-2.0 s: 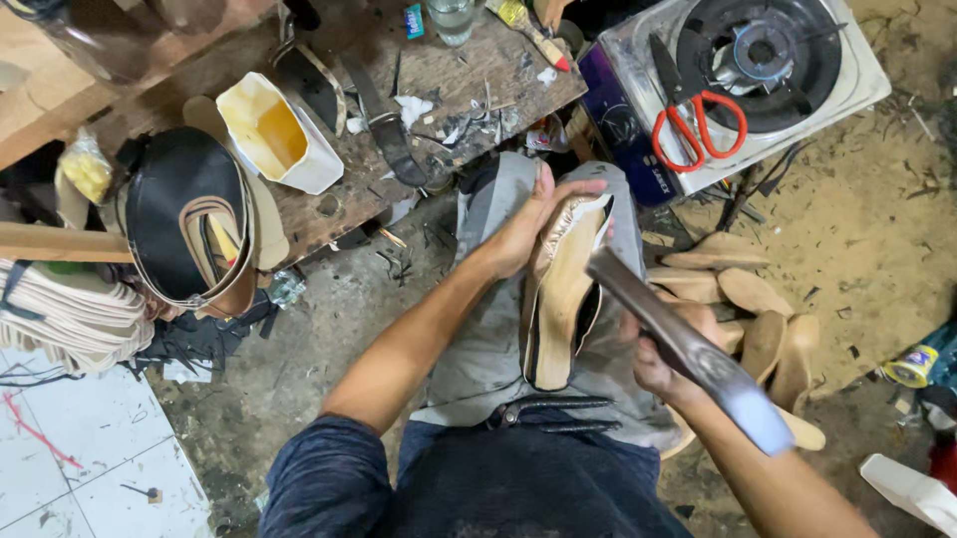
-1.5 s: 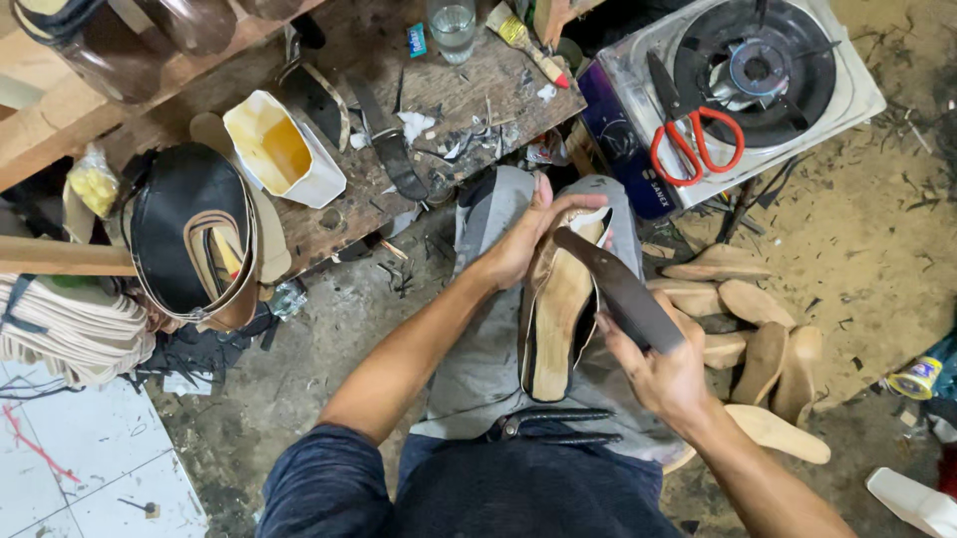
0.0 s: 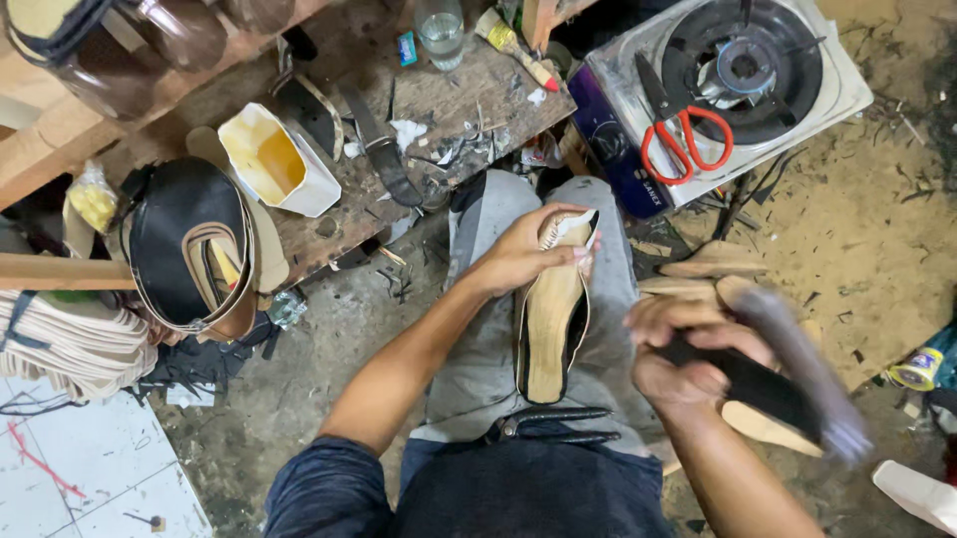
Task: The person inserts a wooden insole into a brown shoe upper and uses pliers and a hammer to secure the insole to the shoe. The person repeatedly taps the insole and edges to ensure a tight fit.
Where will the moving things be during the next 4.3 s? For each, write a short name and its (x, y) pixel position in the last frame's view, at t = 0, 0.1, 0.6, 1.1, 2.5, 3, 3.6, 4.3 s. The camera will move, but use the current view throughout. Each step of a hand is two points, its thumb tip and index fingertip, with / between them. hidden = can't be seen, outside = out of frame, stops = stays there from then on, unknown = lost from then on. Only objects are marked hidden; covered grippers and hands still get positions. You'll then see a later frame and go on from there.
brown shoe on wooden last: (553, 309) (549, 319) (553, 314) (577, 317) (831, 31) (778, 125) (538, 216) (538, 189)
black-handled hammer: (763, 381) (603, 270) (632, 267) (636, 444) stops
black pliers: (544, 424) (544, 424) (544, 424) (544, 424) (544, 424) (544, 424) (544, 424) (546, 353)
left hand: (580, 257)/(588, 217) (579, 256)/(587, 215) (573, 259)/(581, 220) (592, 304)/(602, 249) (536, 256)/(556, 234) (536, 244)/(555, 218) (532, 191)/(519, 137) (544, 174)/(499, 97)
right hand: (699, 355)/(662, 307) (617, 306)/(615, 282) (617, 313)/(624, 312) (669, 359)/(666, 341) (837, 86)/(806, 56) (814, 151)/(799, 128) (542, 379)/(531, 369) (542, 357)/(527, 353)

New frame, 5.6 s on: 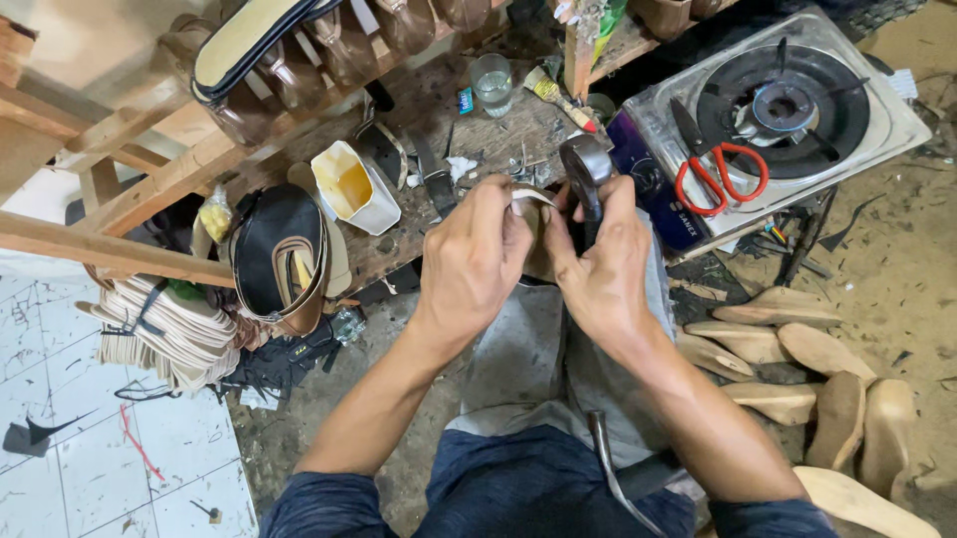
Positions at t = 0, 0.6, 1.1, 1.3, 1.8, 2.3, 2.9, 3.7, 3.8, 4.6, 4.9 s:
brown shoe on wooden last: (535, 232) (552, 242) (561, 265) (553, 249) (563, 235) (560, 235) (563, 232) (554, 249) (554, 243) (551, 258) (550, 249)
black pliers: (586, 194) (623, 311) (680, 314) (621, 285) (650, 278) (620, 251) (608, 238) (591, 255) (586, 259) (574, 272) (559, 282)
left hand: (518, 213)/(505, 193) (570, 243)/(575, 192) (575, 281)/(591, 227) (574, 261)/(582, 206) (584, 240)/(583, 189) (577, 235)/(577, 183) (582, 233)/(578, 183) (546, 227)/(562, 162) (547, 227)/(565, 163) (531, 250)/(550, 180) (537, 248)/(552, 183)
right hand: (553, 209)/(589, 203) (614, 327)/(605, 318) (648, 319)/(653, 331) (594, 288)/(605, 310) (611, 280)/(618, 286) (593, 271)/(610, 265) (629, 280)/(643, 253) (597, 275)/(612, 253) (601, 278)/(611, 260) (621, 315)/(615, 287) (559, 299)/(586, 279)

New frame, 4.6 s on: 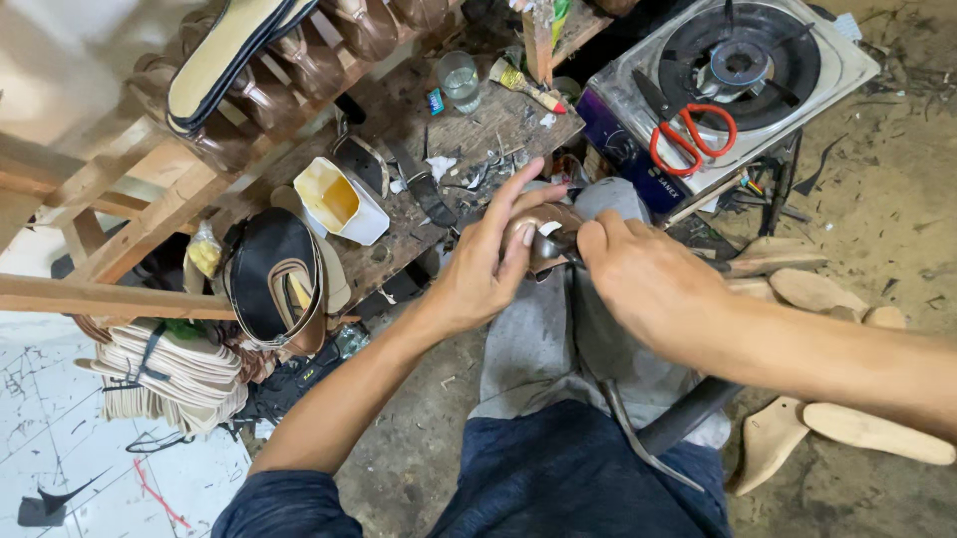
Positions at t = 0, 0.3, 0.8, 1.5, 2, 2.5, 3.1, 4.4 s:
brown shoe on wooden last: (544, 235) (542, 226) (544, 230) (549, 230) (540, 236) (536, 240) (526, 238) (570, 287)
black-handled hammer: (665, 427) (665, 427) (665, 427) (665, 427) (665, 427) (665, 427) (665, 427) (744, 271)
black pliers: (568, 247) (555, 259) (548, 265) (536, 274) (533, 278) (545, 301) (525, 405) (541, 405)
left hand: (524, 230)/(532, 159) (530, 227)/(535, 162) (520, 239)/(527, 173) (512, 248)/(519, 185) (505, 255)/(513, 199) (494, 268)/(501, 207) (490, 268)/(493, 223) (553, 179)/(596, 214)
right hand: (619, 280)/(609, 254) (557, 275)/(581, 251) (548, 282)/(574, 260) (557, 297)/(567, 277) (533, 304)/(542, 276) (523, 314)/(527, 313) (535, 416)/(533, 390) (670, 286)/(669, 274)

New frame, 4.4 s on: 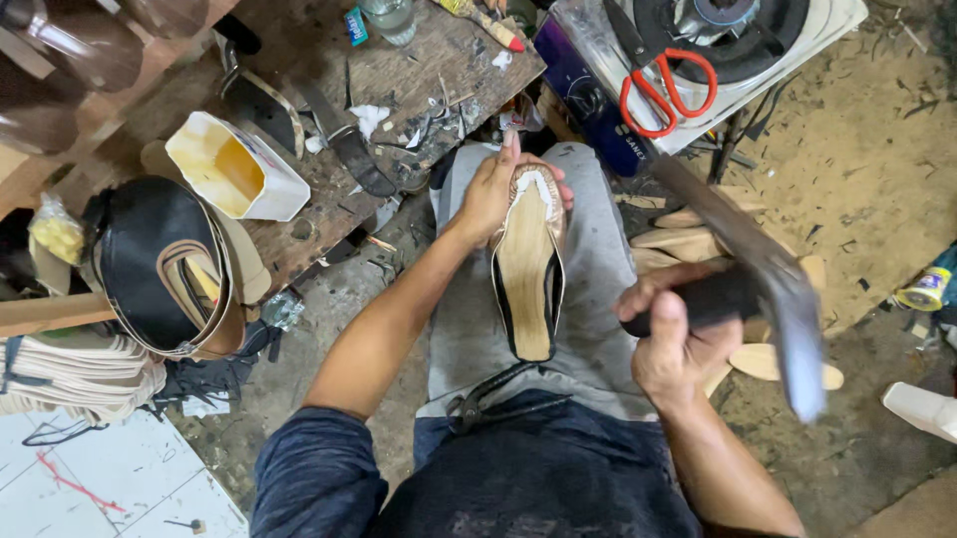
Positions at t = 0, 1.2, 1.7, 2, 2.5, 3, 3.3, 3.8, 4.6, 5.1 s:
brown shoe on wooden last: (528, 262) (533, 276) (535, 278) (535, 278) (534, 277) (529, 277) (524, 273) (509, 247) (469, 233) (427, 222)
black-handled hammer: (733, 284) (570, 232) (642, 289) (608, 281) (613, 244) (579, 255) (579, 266) (748, 224) (616, 189) (571, 166)
left hand: (508, 137)/(556, 177) (512, 143)/(557, 168) (512, 148)/(562, 185) (513, 146)/(562, 184) (512, 140)/(563, 178) (505, 139)/(556, 172) (497, 146)/(545, 171) (514, 249)/(498, 189) (471, 226)/(445, 164) (408, 205)/(377, 152)
right hand: (650, 296)/(647, 277) (576, 259)/(592, 242) (584, 278)/(592, 269) (596, 288)/(605, 282) (596, 270)/(598, 272) (568, 269)/(582, 266) (562, 284)/(569, 286) (696, 269)/(693, 248) (598, 241)/(598, 198) (553, 201)/(544, 212)

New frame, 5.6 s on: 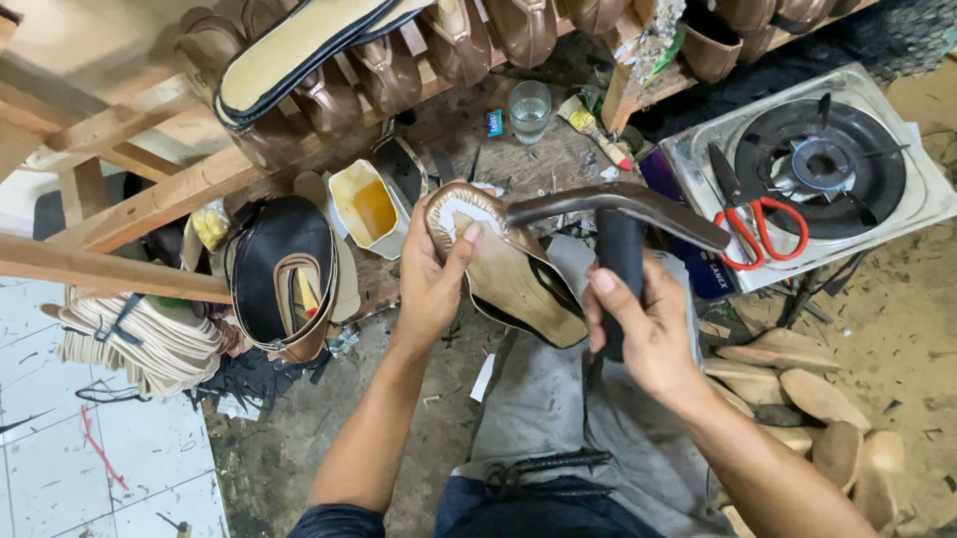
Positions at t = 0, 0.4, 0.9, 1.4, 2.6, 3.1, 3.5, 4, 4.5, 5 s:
brown shoe on wooden last: (502, 265) (499, 281) (510, 304) (659, 295) (644, 268) (659, 216) (638, 230) (627, 237) (647, 331) (605, 352)
black-handled hammer: (619, 247) (568, 190) stops
left hand: (477, 229)/(465, 192) (490, 264)/(496, 244) (454, 281)/(490, 237) (590, 326)/(606, 266) (542, 288)/(522, 230) (582, 248)/(562, 195) (577, 258)/(554, 216) (573, 264)/(543, 225) (614, 316)/(601, 230) (609, 330)/(616, 274)
right hand: (608, 268)/(605, 277) (592, 215)/(597, 186) (585, 290)/(568, 266) (632, 412)/(699, 338) (718, 361)/(790, 207) (776, 161)/(734, 166) (733, 176)/(709, 186) (716, 173)/(692, 172) (634, 315)/(685, 199) (615, 380)/(644, 344)

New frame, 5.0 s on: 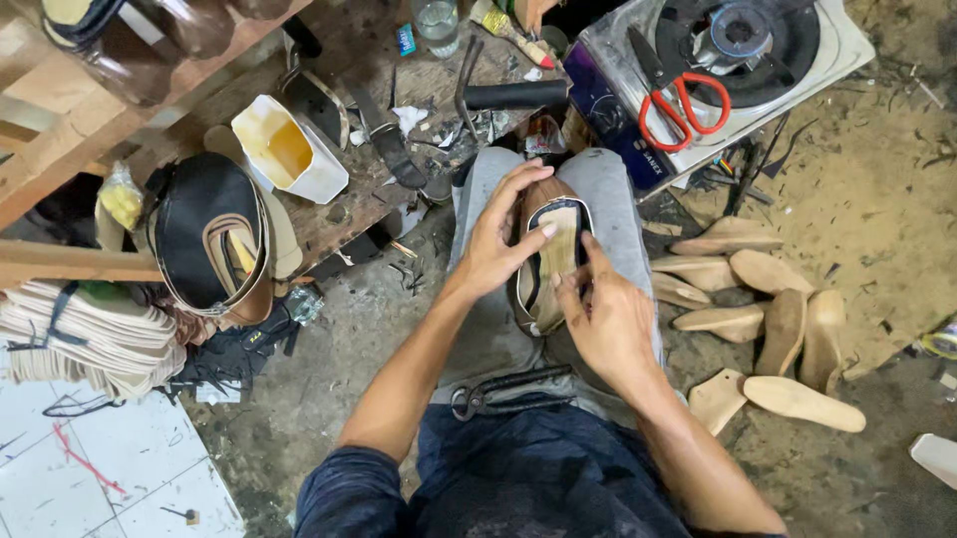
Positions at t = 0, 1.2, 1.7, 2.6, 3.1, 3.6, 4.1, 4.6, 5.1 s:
brown shoe on wooden last: (550, 254) (567, 131) (606, 154) (571, 150) (553, 261) (588, 201) (568, 281) (568, 258) (550, 207)
black pliers: (508, 395) (490, 401) (659, 284) (622, 268) (599, 366) (599, 366) (599, 366) (599, 366) (553, 358)
left hand: (551, 231)/(547, 173) (579, 160)/(571, 63) (616, 199)/(637, 126) (578, 150)/(585, 64) (551, 216)/(556, 173) (602, 238)/(590, 133) (578, 330)/(540, 234) (560, 297)/(594, 253) (499, 230)/(470, 200)
right hand: (564, 280)/(587, 241) (493, 414)/(498, 386) (622, 308)/(622, 290) (583, 296)/(581, 280) (582, 271)/(582, 250) (618, 224)/(627, 177) (598, 308)/(613, 297) (595, 286)/(603, 258) (553, 401)/(561, 375)

